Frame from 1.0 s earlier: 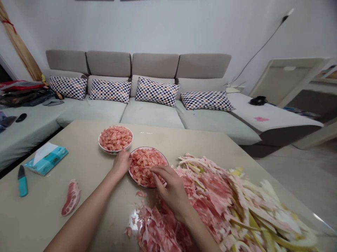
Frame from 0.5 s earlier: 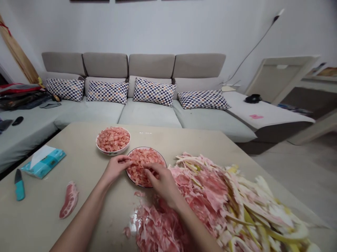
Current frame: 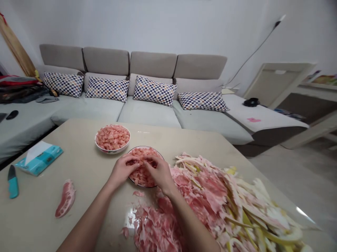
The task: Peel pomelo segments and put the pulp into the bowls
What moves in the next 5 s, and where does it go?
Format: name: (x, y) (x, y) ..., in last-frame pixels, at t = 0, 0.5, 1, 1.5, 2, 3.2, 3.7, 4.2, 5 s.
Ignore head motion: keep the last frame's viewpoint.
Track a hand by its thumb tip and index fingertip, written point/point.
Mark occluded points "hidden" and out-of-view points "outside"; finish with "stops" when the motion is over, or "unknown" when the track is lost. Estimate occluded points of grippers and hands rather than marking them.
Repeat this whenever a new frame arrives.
pink pomelo segment: (66, 199) (66, 199) (66, 199) (66, 199) (66, 199) (60, 201) outside hidden outside
left hand: (140, 164)/(141, 160) (136, 161)/(139, 159) (146, 167)/(147, 163) (143, 160)/(143, 162) (132, 156)/(136, 155) (68, 191)/(66, 188) (95, 247)/(88, 207) outside outside/(136, 244)
right hand: (145, 161)/(142, 159) (148, 164)/(145, 160) (150, 168)/(144, 163) (151, 163)/(148, 165) (156, 162)/(149, 158) (156, 202)/(150, 188) outside outside (177, 247)/(175, 249)

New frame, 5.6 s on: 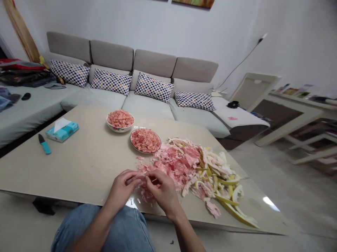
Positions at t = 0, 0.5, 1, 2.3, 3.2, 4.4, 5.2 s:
pink pomelo segment: (135, 180) (123, 174) (129, 177) (129, 178) (121, 176) (132, 179) (130, 174)
left hand: (141, 179)/(143, 175) (127, 167)/(128, 164) (133, 171)/(133, 168) (134, 172)/(135, 170) (122, 167)/(125, 167) (137, 178)/(138, 174) (133, 173)/(132, 166)
right hand: (147, 177)/(143, 178) (155, 168)/(153, 167) (149, 174)/(145, 168) (139, 178)/(136, 176) (160, 169)/(160, 174) (141, 182)/(142, 187) (144, 179)/(141, 175)

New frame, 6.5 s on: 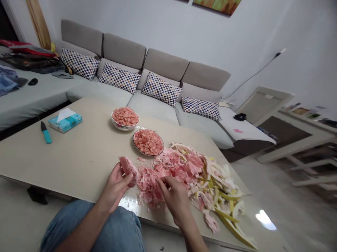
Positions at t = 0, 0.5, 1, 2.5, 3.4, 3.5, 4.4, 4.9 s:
pink pomelo segment: (129, 170) (133, 176) (130, 173) (130, 173) (131, 176) stops
left hand: (133, 173)/(130, 163) (139, 180)/(136, 172) (135, 176)/(130, 167) (135, 177)/(132, 167) (133, 176)/(135, 164) (133, 176)/(135, 163) (136, 179)/(137, 162) (136, 179)/(137, 161)
right hand: (159, 179)/(157, 182) (143, 180)/(139, 184) (147, 182)/(147, 187) (143, 182)/(138, 185) (184, 174)/(184, 181) (182, 176)/(181, 179) (141, 187)/(137, 188) (140, 184)/(137, 187)

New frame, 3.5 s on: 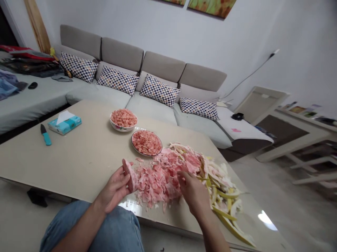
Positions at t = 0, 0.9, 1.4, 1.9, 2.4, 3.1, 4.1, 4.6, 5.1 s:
pink pomelo segment: (129, 176) (130, 176) (130, 176) (132, 178) (131, 180) (134, 178) (136, 183) stops
left hand: (130, 175)/(132, 163) (133, 178)/(135, 161) (133, 178)/(135, 160) (135, 182)/(136, 161) (130, 177)/(135, 161) (139, 186)/(136, 163) (139, 189)/(141, 168) (139, 188)/(137, 167) (138, 190)/(142, 169)
right hand: (179, 175)/(178, 178) (139, 185)/(134, 187) (138, 183)/(134, 186) (141, 185)/(139, 190) (149, 178)/(148, 187) (142, 183)/(140, 178) (140, 180)/(143, 186) (142, 183)/(143, 189) (149, 185)/(150, 188)

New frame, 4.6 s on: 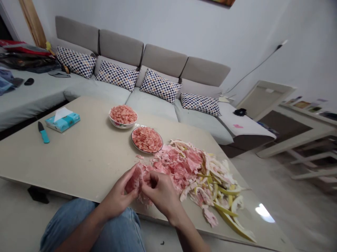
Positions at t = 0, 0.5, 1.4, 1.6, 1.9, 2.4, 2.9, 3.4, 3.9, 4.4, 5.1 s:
left hand: (139, 187)/(138, 165) (138, 189)/(142, 167) (140, 184)/(139, 163) (140, 183)/(139, 162) (139, 184)/(141, 164) (138, 183)/(140, 163) (138, 184)/(142, 167) (140, 185)/(140, 166) (141, 187)/(145, 169) (140, 185)/(145, 169) (142, 186)/(143, 167)
right hand: (143, 182)/(143, 188) (149, 184)/(150, 187) (162, 179)/(157, 175) (144, 180)/(142, 178) (142, 179)/(143, 185) (142, 179)/(144, 184) (153, 175)/(154, 181) (172, 177)/(171, 180) (145, 183)/(143, 188) (144, 184)/(146, 190) (146, 182)/(143, 181)

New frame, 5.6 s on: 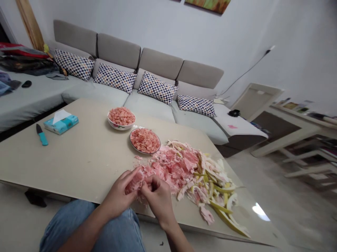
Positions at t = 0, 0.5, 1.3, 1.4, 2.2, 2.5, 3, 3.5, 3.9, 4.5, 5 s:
pink pomelo segment: (135, 181) (131, 186) (131, 187) (131, 186) (127, 201) (125, 190) (120, 175) (121, 173) (128, 174) (132, 178) (133, 181)
left hand: (140, 187)/(141, 166) (133, 177)/(140, 169) (138, 179)/(140, 182) (139, 181)/(140, 184) (134, 190)/(137, 194) (130, 176)/(134, 178) (122, 165)/(123, 159) (121, 164)/(122, 159) (131, 176)/(130, 159) (137, 188)/(138, 164) (139, 192)/(141, 166)
right hand: (143, 183)/(143, 187) (161, 177)/(162, 189) (143, 180)/(140, 182) (144, 181)/(141, 184) (148, 184)/(147, 186) (154, 174)/(157, 183) (154, 182)/(157, 190) (142, 183)/(138, 184) (138, 188)/(134, 182) (142, 183)/(140, 189) (144, 185)/(142, 190)

